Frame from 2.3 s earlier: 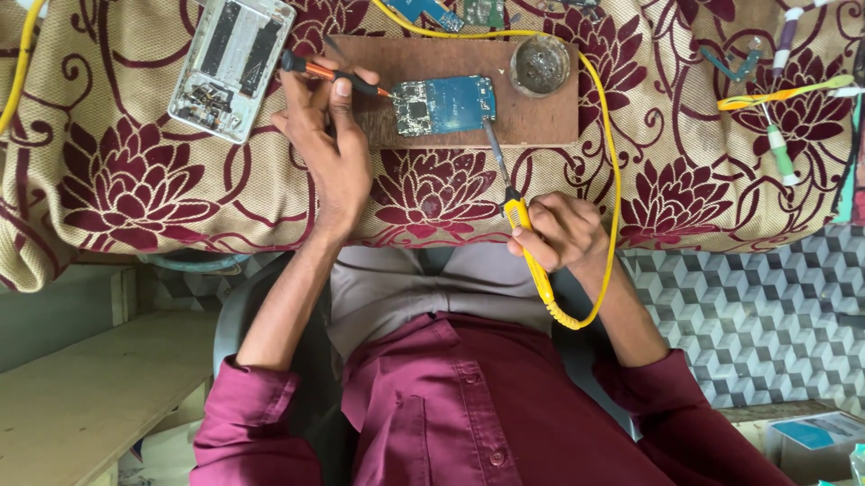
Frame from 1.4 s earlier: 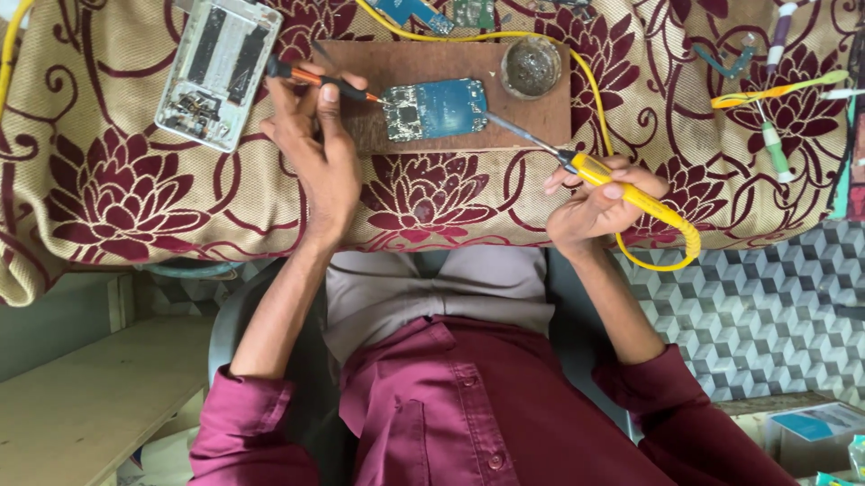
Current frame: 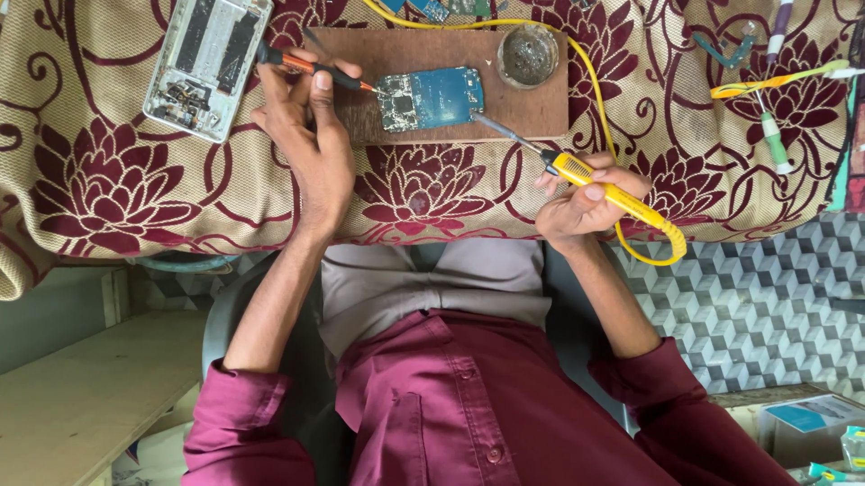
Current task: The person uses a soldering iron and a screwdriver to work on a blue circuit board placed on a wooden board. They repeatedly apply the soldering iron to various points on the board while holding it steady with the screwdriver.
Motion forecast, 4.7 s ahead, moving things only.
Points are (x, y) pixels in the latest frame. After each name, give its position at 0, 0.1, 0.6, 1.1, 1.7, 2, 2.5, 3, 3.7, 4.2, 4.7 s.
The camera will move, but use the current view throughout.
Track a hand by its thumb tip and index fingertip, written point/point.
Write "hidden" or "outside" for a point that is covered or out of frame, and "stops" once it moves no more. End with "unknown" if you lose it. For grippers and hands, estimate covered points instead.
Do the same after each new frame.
yellow soldering iron: (576, 170) (581, 165) (597, 156) (587, 154) (582, 161) (586, 160) (586, 160) (584, 159) (585, 109) (608, 100) (633, 90)
left hand: (322, 77)/(292, 43) (323, 79)/(285, 44) (324, 79)/(307, 54) (319, 75)/(305, 54) (321, 79)/(302, 51) (319, 79)/(301, 52) (318, 81)/(306, 59) (321, 79)/(307, 54) (321, 77)/(274, 44) (314, 71)/(260, 31) (319, 72)/(270, 33)
right hand: (592, 192)/(599, 172) (600, 184)/(604, 166) (623, 162)/(617, 148) (613, 161)/(608, 149) (604, 177)/(606, 162) (613, 171)/(610, 157) (613, 172)/(611, 157) (613, 168)/(609, 160) (579, 94)/(584, 99) unknown

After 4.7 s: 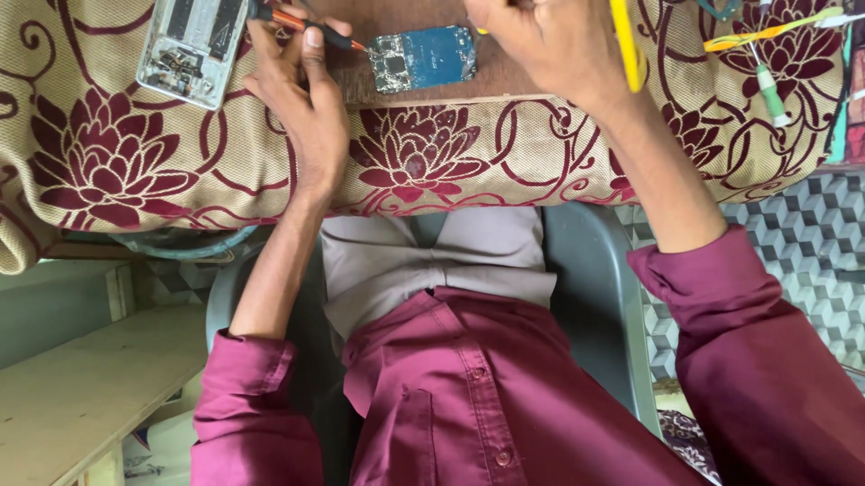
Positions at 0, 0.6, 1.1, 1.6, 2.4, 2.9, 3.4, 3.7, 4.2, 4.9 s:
yellow soldering iron: (622, 27) (615, 14) (591, 95) (577, 92) (596, 93) (592, 99) (566, 126) (540, 147) (628, 108) (682, 61)
left hand: (312, 31)/outside (308, 37)/(300, 17) (313, 35)/(305, 21) (316, 39)/(305, 19) (316, 32)/(302, 10) (319, 32)/(304, 11) (320, 34)/(304, 7) (315, 29)/(307, 10) (316, 31)/(300, 7) (319, 30)/(312, 17)
right hand: outside/(498, 17) outside (624, 82)/(595, 84) (599, 79)/(582, 80) (633, 80)/(610, 83) (630, 92)/(606, 90) (578, 133)/(583, 120) (531, 160)/(551, 142) (650, 129)/(659, 105) (722, 46)/(691, 41)

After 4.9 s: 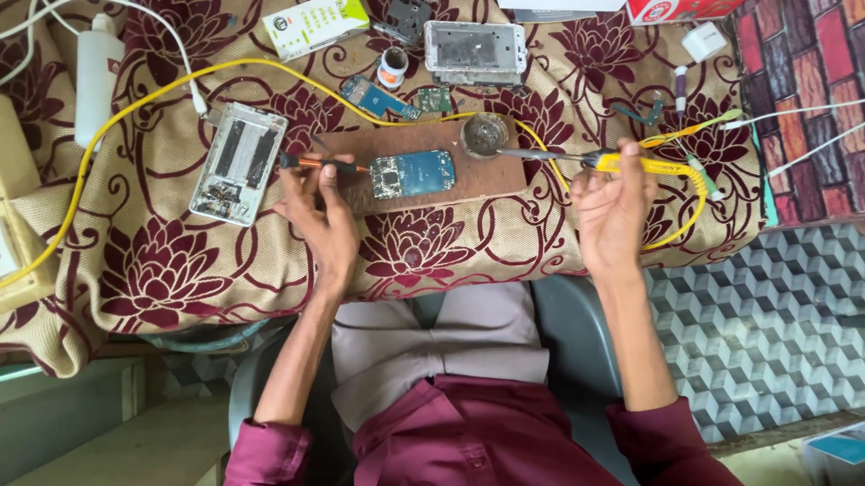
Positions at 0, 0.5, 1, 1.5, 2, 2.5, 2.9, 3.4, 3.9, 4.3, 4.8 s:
yellow soldering iron: (614, 163) (602, 146) (601, 149) (582, 155) (580, 153) (566, 157) (569, 149) (570, 144) (569, 143) (596, 149) (511, 195)
right hand: (640, 152)/(617, 148) (620, 134)/(609, 142) (616, 139)/(599, 147) (592, 148)/(581, 159) (595, 142)/(585, 157) (579, 146)/(567, 160) (585, 135)/(565, 153) (583, 126)/(567, 145) (582, 122)/(570, 142) (622, 138)/(601, 145) (521, 186)/(517, 188)

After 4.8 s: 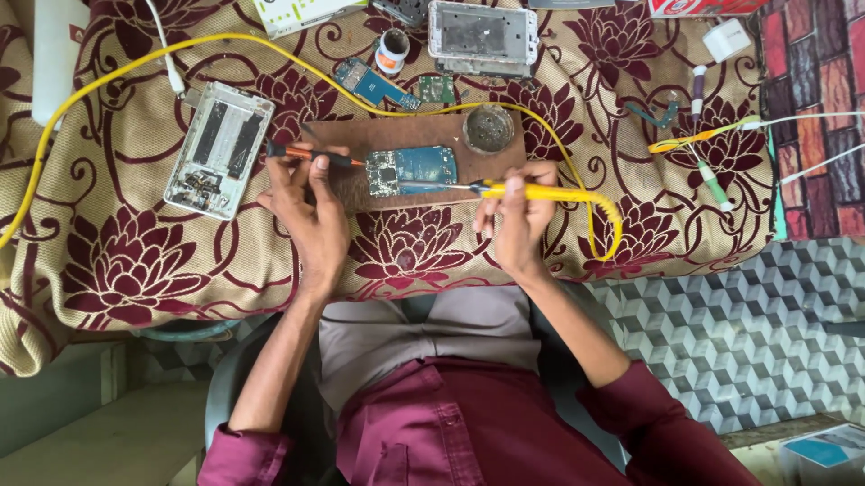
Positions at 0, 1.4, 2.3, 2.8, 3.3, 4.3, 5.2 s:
yellow soldering iron: (506, 190) (490, 208) (476, 178) (466, 161) (476, 189) (488, 203) (488, 157)
right hand: (516, 181)/(512, 182) (495, 206)/(501, 204) (464, 160)/(483, 177) (427, 160)/(451, 156) (464, 178)/(476, 190) (499, 197)/(491, 201) (479, 140)/(488, 164)

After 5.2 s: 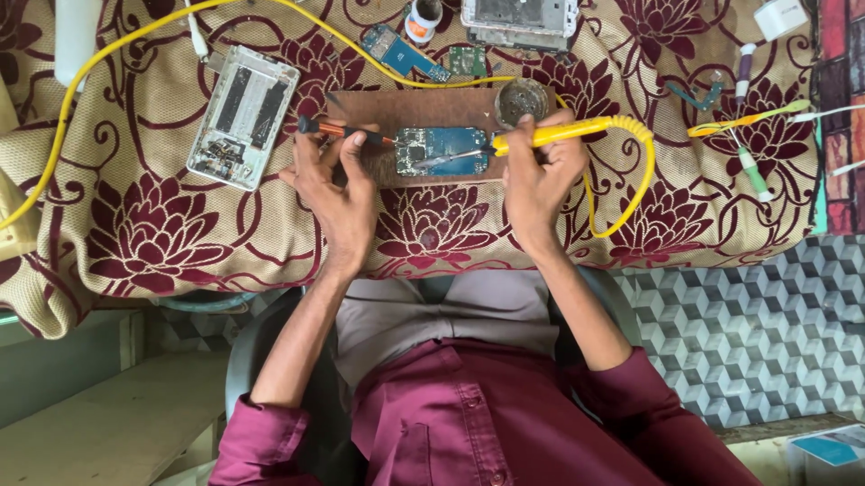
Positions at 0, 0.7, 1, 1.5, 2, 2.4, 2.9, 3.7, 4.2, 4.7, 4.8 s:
yellow soldering iron: (524, 139) (524, 161) (530, 165) (606, 166) (576, 185) (569, 190) (562, 191) (561, 187) stops
left hand: (350, 143)/(335, 122) (351, 141)/(336, 124) (352, 142)/(340, 128) (344, 132)/(324, 126) (339, 135)/(322, 124) (338, 135)/(321, 126) (339, 133)/(316, 116) (336, 134)/(318, 120) (337, 133)/(318, 119) (334, 136)/(310, 116) (336, 136)/(312, 117)
right hand: (516, 120)/(524, 146) (530, 144)/(533, 170) (533, 145)/(528, 171) (639, 170)/(617, 158) (594, 190)/(589, 179) (585, 196)/(578, 183) (575, 197)/(571, 183) (578, 195)/(573, 180) (586, 186)/(576, 178) stops

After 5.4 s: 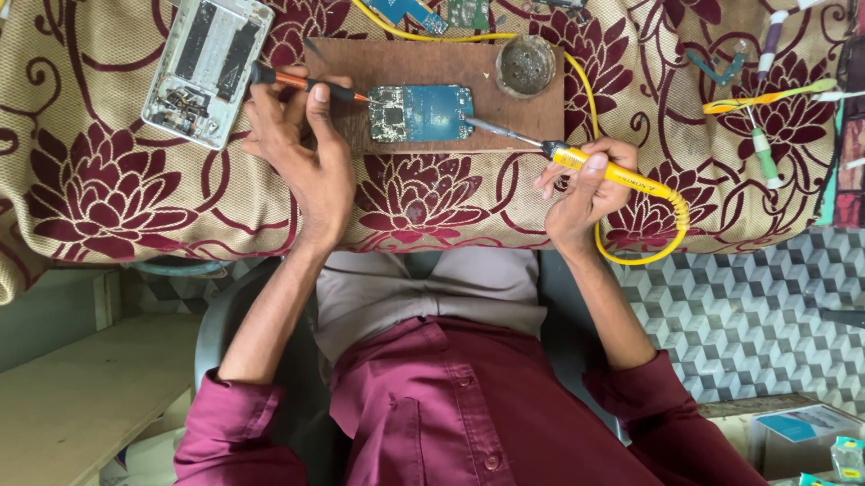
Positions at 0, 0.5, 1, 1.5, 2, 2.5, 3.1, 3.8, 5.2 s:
yellow soldering iron: (574, 159) (573, 159) (581, 156) (578, 153) (583, 151) (576, 155) (573, 162) (566, 175) (566, 172)
right hand: (598, 158)/(587, 150) (593, 158)/(584, 149) (603, 156)/(591, 148) (603, 152)/(590, 145) (611, 149)/(594, 143) (600, 157)/(586, 145) (594, 168)/(584, 153) (582, 187)/(582, 166) (578, 185)/(585, 164)

